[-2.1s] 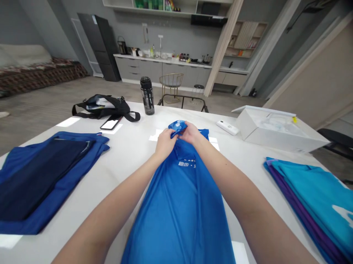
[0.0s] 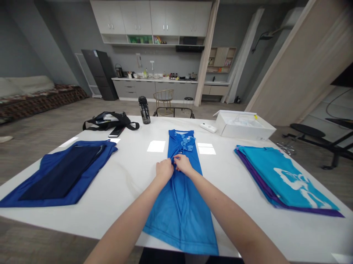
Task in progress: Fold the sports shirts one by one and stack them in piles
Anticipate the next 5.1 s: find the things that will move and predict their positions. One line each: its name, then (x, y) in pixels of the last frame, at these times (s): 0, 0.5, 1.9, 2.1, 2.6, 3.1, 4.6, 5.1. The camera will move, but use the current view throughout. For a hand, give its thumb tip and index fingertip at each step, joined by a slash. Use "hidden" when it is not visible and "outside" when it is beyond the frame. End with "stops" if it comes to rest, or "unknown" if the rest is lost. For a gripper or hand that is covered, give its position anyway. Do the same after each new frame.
bright blue sports shirt with white and yellow logos: (181, 185) (182, 187) (186, 184) (187, 183) (187, 184) (187, 184) (188, 168) (184, 149)
left hand: (171, 164)/(170, 163) (174, 180)/(179, 172) (171, 249)/(180, 234) (171, 252)/(180, 243) outside/(180, 254) (177, 258)/(188, 241) (185, 164)/(185, 167) (182, 129)/(182, 130)
right hand: (174, 159)/(173, 158) (173, 168)/(176, 167) (181, 231)/(185, 211) (185, 237)/(188, 214) (189, 243)/(193, 239) (194, 263)/(187, 249) (193, 167)/(191, 170) (186, 131)/(185, 133)

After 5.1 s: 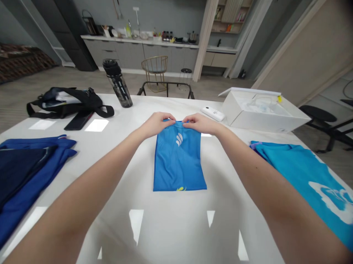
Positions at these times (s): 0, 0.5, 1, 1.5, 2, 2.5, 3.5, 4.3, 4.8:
bright blue sports shirt with white and yellow logos: (179, 155) (178, 151) (178, 149) (178, 147) (179, 154) (178, 154) stops
left hand: (175, 122)/(176, 124) (169, 120)/(172, 115) (173, 129)/(173, 122) (176, 154)/(175, 144) (164, 175)/(166, 165) (162, 175)/(164, 169) (154, 180)/(163, 174) (153, 177)/(156, 171) (171, 143)/(175, 137)
right hand: (182, 126)/(181, 127) (179, 120)/(178, 116) (180, 126)/(183, 120) (181, 145)/(181, 137) (198, 173)/(202, 164) (199, 174)/(202, 167) (203, 181)/(197, 175) (173, 153)/(174, 144) (177, 142)/(177, 134)

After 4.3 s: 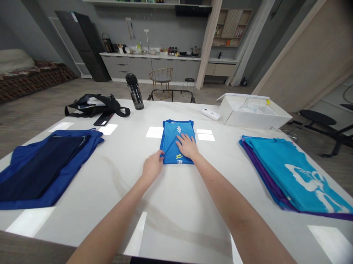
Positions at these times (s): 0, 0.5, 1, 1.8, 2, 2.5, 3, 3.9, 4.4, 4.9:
bright blue sports shirt with white and yellow logos: (178, 142) (179, 142) (179, 141) (179, 139) (179, 139) (179, 142) (180, 142) (179, 143) (185, 144) (263, 189)
left hand: (161, 157)/(163, 154) (175, 135)/(178, 131) (179, 126)/(177, 122) (178, 143)/(180, 136) (179, 149)/(181, 142) (180, 166)/(181, 155) (171, 155)/(173, 152) (173, 125)/(170, 124) (179, 120)/(180, 118) (227, 129)/(227, 123)
right hand: (176, 142)/(177, 136) (179, 133)/(180, 129) (181, 126)/(184, 122) (185, 139)/(184, 134) (180, 148)/(180, 141) (183, 166)/(180, 155) (195, 160)/(193, 156) (186, 126)/(188, 126) (199, 125)/(195, 118) (289, 137)/(267, 122)

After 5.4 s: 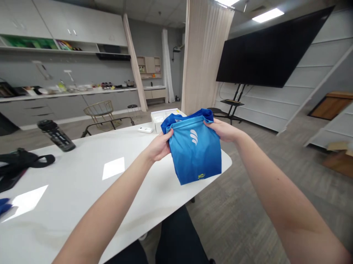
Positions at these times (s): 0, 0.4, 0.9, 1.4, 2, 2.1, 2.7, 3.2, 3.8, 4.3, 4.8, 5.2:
bright blue sports shirt with white and yellow logos: (195, 149) (202, 145) (192, 148) (192, 151) (191, 145) stops
navy sports shirt with patterned shoulders: outside outside outside outside outside outside outside outside outside outside (104, 179) (117, 189)
left hand: (175, 129)/(179, 126) (186, 127)/(188, 126) (176, 134)/(175, 132) (186, 140)/(185, 136) (194, 163)/(195, 155) (193, 169)/(194, 163) (88, 204)/(96, 197) outside outside outside (68, 185)/(74, 177) (114, 168)/(119, 169)
right hand: (202, 122)/(197, 121) (200, 123)/(198, 123) (188, 130)/(188, 130) (186, 136)/(185, 134) (195, 153)/(194, 146) (195, 157)/(195, 149) (93, 193)/(94, 196) (9, 236)/(11, 239) outside outside (104, 168)/(105, 170) (118, 175)/(117, 166)

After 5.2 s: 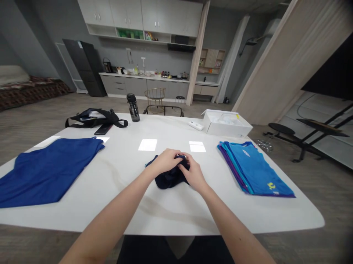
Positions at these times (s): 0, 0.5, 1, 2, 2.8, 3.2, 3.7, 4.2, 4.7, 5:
navy sports shirt with patterned shoulders: (170, 175) (170, 168) (166, 174) (167, 171) (169, 168) (169, 167) (167, 166) (164, 171) hidden hidden
left hand: (179, 157)/(182, 159) (151, 152)/(159, 146) (162, 150)/(173, 140) (158, 157)/(159, 159) (131, 159)/(126, 154) (152, 148)/(150, 146) (155, 149)/(149, 148) (156, 142)/(155, 140) (87, 95)/(102, 84) unknown
right hand: (181, 165)/(180, 155) (187, 158)/(186, 163) (168, 165)/(173, 147) (176, 165)/(182, 156) (205, 159)/(207, 157) (189, 151)/(188, 146) (182, 149)/(181, 147) (181, 143)/(183, 141) (236, 122)/(231, 107) unknown

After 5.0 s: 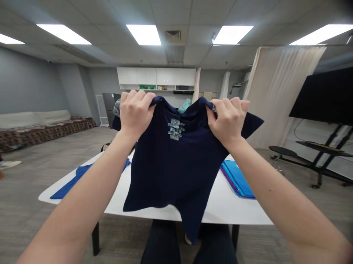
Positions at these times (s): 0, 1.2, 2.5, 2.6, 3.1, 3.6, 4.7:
navy sports shirt with patterned shoulders: (174, 161) (178, 178) stops
left hand: (157, 102)/(156, 101) (170, 152)/(168, 152) (164, 152)/(163, 150) (164, 152)/(163, 150) (175, 159)/(175, 157) (180, 175)/(178, 169) (167, 202)/(166, 193)
right hand: (209, 109)/(209, 106) (186, 150)/(187, 151) (192, 152)/(193, 151) (191, 153)/(192, 151) (182, 158)/(183, 156) (185, 174)/(186, 169) (199, 204)/(199, 196)

